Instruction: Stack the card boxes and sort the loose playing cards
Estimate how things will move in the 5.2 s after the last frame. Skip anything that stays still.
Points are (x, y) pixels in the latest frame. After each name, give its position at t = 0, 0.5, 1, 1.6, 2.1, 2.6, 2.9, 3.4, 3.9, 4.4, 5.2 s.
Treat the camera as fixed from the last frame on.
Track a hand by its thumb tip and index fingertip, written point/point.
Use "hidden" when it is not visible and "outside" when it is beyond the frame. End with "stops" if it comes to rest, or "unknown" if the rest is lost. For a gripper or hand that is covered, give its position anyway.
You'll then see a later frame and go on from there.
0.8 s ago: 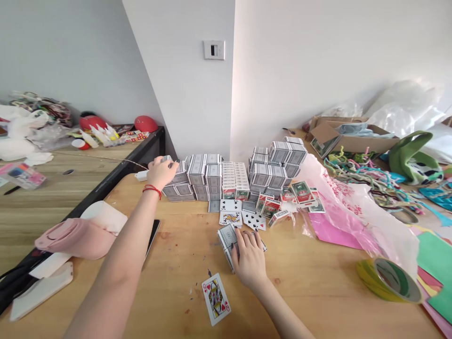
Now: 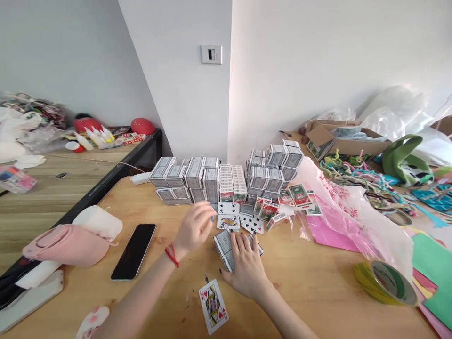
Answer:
bundle of grey card boxes: (234, 250) (236, 249) (233, 245) (241, 193) (263, 162) (268, 164) stops
queen of hearts card: (213, 306) (213, 306) (213, 306) (213, 306) (213, 306) (213, 306) (213, 306) (225, 276) (238, 248) (232, 249) (228, 251)
left hand: (210, 221)/(218, 215) (225, 247)/(227, 230) (230, 250)/(220, 231) (236, 187)/(228, 176) (258, 150)/(256, 155) unknown
right hand: (222, 269)/(231, 234) (226, 267)/(232, 234) (233, 262)/(236, 229) (273, 234)/(271, 217) (274, 253)/(266, 256) (270, 252)/(265, 253) (270, 253)/(264, 252) (267, 253)/(264, 251) (257, 248)/(254, 244) (242, 230)/(240, 224) (244, 229)/(249, 220)

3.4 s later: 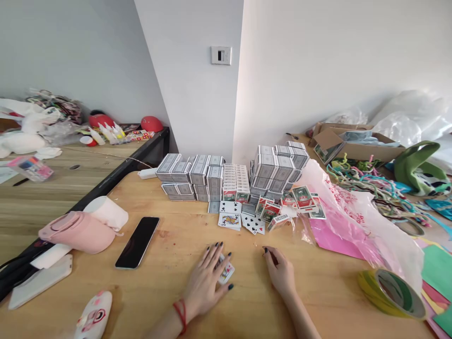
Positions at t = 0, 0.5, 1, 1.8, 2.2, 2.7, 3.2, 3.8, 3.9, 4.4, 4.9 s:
queen of hearts card: (224, 270) (238, 245) (232, 245) (227, 245) (227, 245) (227, 245) (227, 245) (227, 245) (227, 245) hidden hidden
small bunch of spade cards: (253, 224) (253, 224) (253, 224) (248, 223) (250, 223) (250, 222) (249, 215) (238, 225) (236, 228) (234, 231) (232, 232)
left hand: (230, 287)/(233, 257) (244, 247)/(243, 235) (229, 231)/(228, 229) (233, 235)/(236, 230) (232, 235)/(230, 221) (228, 230)/(235, 226) (231, 229)/(233, 223) (222, 222)/(221, 211) (225, 224)/(221, 213) (236, 235)/(230, 225) (234, 233)/(225, 223)
right hand: (267, 253)/(263, 250) (257, 247)/(254, 243) (243, 228)/(241, 222) (245, 227)/(250, 219) (250, 229)/(248, 220) (255, 229)/(251, 219) (257, 226)/(251, 218) (239, 231)/(242, 222) (237, 233)/(240, 222) (239, 238)/(240, 228) (238, 238)/(235, 230)

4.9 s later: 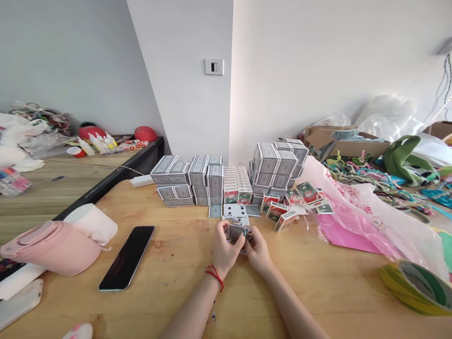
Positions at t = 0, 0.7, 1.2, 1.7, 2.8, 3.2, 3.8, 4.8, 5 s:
small bunch of spade cards: (238, 234) (239, 238) (237, 239) (238, 244) (233, 242) (236, 245) stops
left hand: (241, 235)/(230, 224) (243, 236)/(235, 226) (226, 229)/(228, 230) (224, 229)/(225, 227) (217, 224)/(217, 225) (213, 228)/(217, 236) (225, 251)/(220, 241) (230, 253)/(224, 237) (231, 253)/(224, 239)
right hand: (245, 240)/(242, 232) (242, 244)/(236, 238) (245, 236)/(238, 237) (239, 253)/(235, 236) (249, 255)/(232, 240) (256, 235)/(252, 234) (255, 236)/(254, 232) (249, 239)/(247, 235) (244, 243)/(242, 237)

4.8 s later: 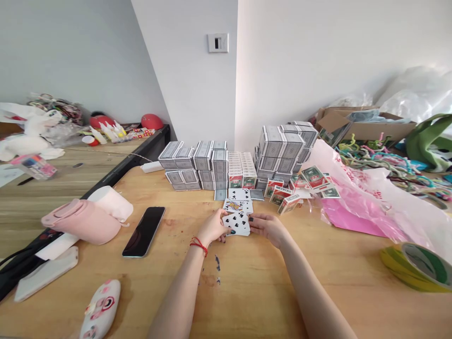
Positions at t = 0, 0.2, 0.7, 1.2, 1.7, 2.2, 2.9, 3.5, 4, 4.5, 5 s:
small bunch of spade cards: (237, 223) (239, 225) (242, 218) (243, 212) (241, 213) (240, 209) stops
white mouse with pink cartoon print: (101, 310) (101, 310) (101, 310) (101, 310) (101, 310) (101, 310) (101, 310) (101, 310) (101, 310) (98, 269) (96, 243)
pink bottle pouch: (83, 221) (83, 221) (83, 221) (83, 221) (83, 221) (83, 221) (83, 221) (83, 221) (83, 221) (83, 221) (90, 216)
left hand: (233, 231)/(228, 217) (234, 231)/(228, 219) (239, 226)/(235, 218) (237, 215)/(234, 208) (236, 216)/(237, 215) (229, 211)/(229, 200) (236, 214)/(230, 200) (235, 212)/(235, 203) (234, 214)/(236, 207) unknown
right hand: (251, 219)/(249, 216) (246, 222)/(245, 218) (246, 221)/(248, 221) (248, 215)/(251, 212) (253, 212)/(248, 215) (250, 213)/(253, 205) (245, 219)/(243, 207) (248, 215)/(244, 205) (248, 212)/(242, 208) stops

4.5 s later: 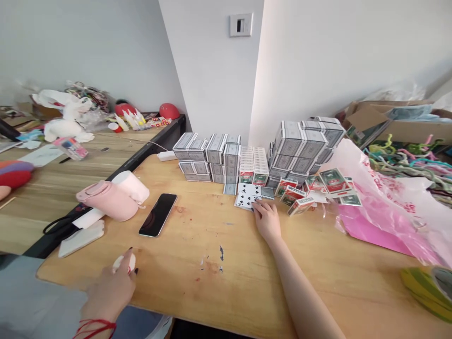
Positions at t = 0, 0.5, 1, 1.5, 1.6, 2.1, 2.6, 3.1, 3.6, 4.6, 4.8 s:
white mouse with pink cartoon print: (119, 241) (117, 219) (127, 207) (116, 202) (118, 201) (125, 202) stops
pink bottle pouch: (109, 200) (112, 196) (131, 184) stops
white hair dryer: (132, 186) (133, 183) (146, 174) (147, 170) stops
right hand: (256, 209)/(251, 205) (256, 210)/(252, 205) (255, 210)/(253, 206) (255, 210)/(253, 206) (255, 210)/(253, 205) (254, 209)/(252, 204) (255, 207)/(258, 200) (260, 209)/(254, 204) (267, 205)/(264, 199) (258, 205)/(258, 204) (257, 205)/(255, 207)

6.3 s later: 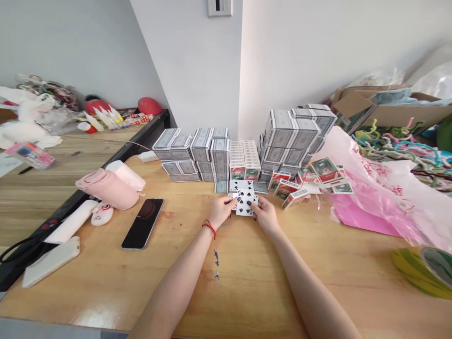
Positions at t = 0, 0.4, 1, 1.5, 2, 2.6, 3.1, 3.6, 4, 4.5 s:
left hand: (238, 199)/(232, 211) (238, 200)/(233, 211) (237, 203)/(237, 208) (242, 207)/(243, 209) (244, 205)/(241, 209) (241, 203)/(239, 210) (243, 204)/(237, 214) (238, 200)/(237, 208) (235, 197)/(234, 209) (241, 202)/(237, 212)
right hand: (249, 203)/(250, 202) (249, 203)/(249, 201) (251, 203)/(250, 201) (250, 205)/(250, 203) (250, 204)/(250, 204) (247, 205)/(250, 206) (253, 200)/(253, 206) (250, 203)/(248, 209) (249, 206)/(242, 207) (251, 205)/(246, 200)

